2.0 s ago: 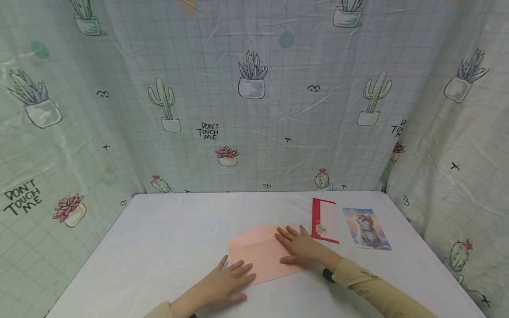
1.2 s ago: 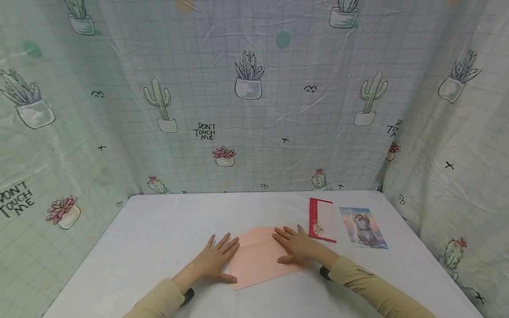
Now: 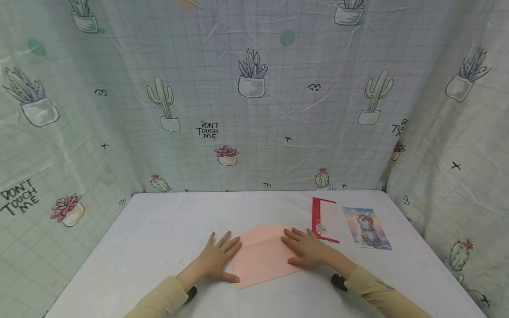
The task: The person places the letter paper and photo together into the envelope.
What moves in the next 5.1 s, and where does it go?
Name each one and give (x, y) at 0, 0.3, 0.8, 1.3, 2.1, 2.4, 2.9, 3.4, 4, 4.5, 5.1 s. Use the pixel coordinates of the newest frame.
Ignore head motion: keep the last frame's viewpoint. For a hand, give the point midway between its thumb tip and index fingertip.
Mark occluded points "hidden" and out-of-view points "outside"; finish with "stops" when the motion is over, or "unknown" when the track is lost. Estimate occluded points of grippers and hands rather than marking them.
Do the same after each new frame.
right hand: (284, 251) (292, 249) (310, 242) (331, 232) (350, 216) (352, 214) (352, 214) (351, 216) (355, 216) (358, 214) (361, 207)

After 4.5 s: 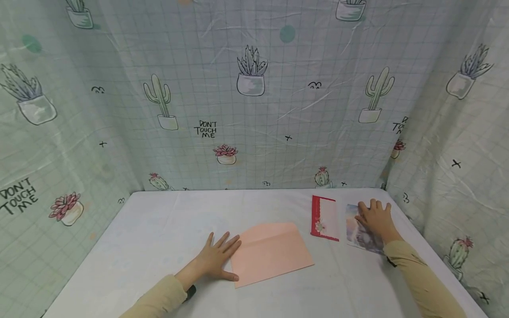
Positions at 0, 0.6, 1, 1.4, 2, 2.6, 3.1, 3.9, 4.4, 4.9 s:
cat photo: (365, 227) (364, 226) (353, 213) (345, 208) (323, 221) (308, 215) (304, 210) (295, 215) (289, 218) (282, 221)
right hand: (359, 212) (361, 205) (360, 197) (366, 196) (340, 206) (327, 206) (324, 201) (310, 199) (303, 200) (295, 203)

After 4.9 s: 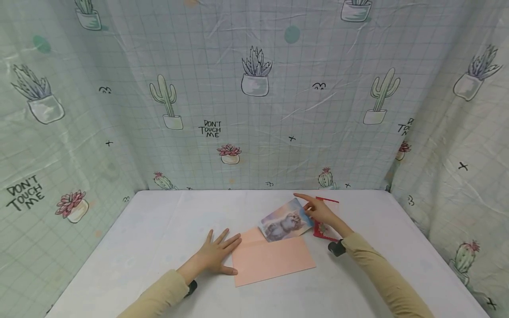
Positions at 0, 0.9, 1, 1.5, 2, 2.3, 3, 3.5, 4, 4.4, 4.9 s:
cat photo: (285, 222) (275, 227) (274, 227) (270, 229) (269, 230) (269, 233) (270, 235) (269, 236) stops
right hand: (298, 204) (288, 212) (287, 213) (283, 216) (283, 217) (285, 219) (285, 223) (284, 225) (284, 228) (285, 231) (285, 232)

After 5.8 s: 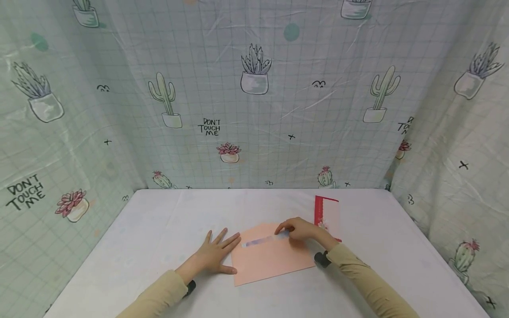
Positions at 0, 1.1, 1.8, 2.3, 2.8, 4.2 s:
cat photo: (267, 239) (268, 241) (265, 242) (258, 243) (257, 243) (269, 240)
right hand: (283, 235) (287, 238) (272, 243) (264, 247) (262, 247) (282, 242)

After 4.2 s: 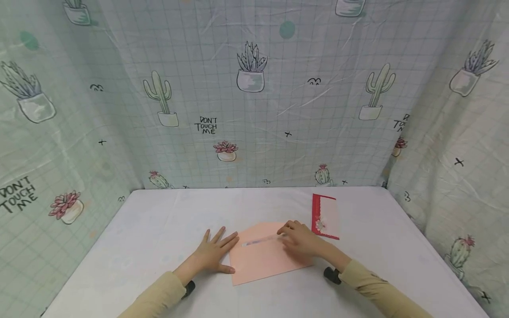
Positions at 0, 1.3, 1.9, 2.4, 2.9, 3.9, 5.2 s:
right hand: (279, 240) (328, 205) (326, 201) (325, 203) (325, 207) (332, 204) (350, 202)

